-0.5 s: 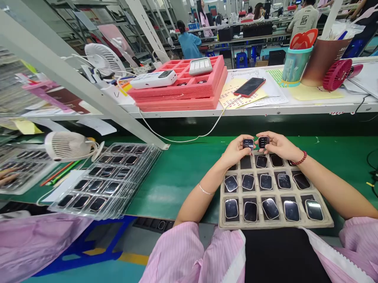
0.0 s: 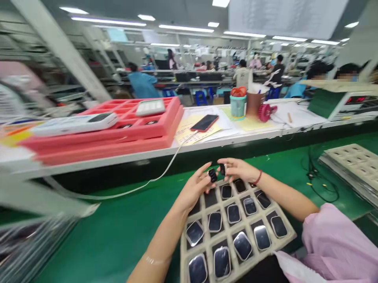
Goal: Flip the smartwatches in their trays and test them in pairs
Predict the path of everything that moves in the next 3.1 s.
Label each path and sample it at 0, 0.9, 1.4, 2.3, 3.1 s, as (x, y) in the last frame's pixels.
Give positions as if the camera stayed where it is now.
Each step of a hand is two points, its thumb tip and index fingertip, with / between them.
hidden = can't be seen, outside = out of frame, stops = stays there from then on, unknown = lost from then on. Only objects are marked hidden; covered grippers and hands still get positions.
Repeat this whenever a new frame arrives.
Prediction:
black square smartwatch: (213, 175) (217, 179) (215, 178) (209, 181) hidden
black square smartwatch: (222, 169) (222, 173) (222, 170) (225, 176) hidden
left hand: (215, 174)/(212, 163) (220, 178)/(213, 165) (219, 175)/(216, 167) (211, 178)/(212, 175) (206, 192)/(211, 188)
right hand: (225, 173)/(218, 163) (222, 180)/(216, 169) (223, 174)/(217, 164) (224, 177)/(223, 175) (226, 187)/(223, 186)

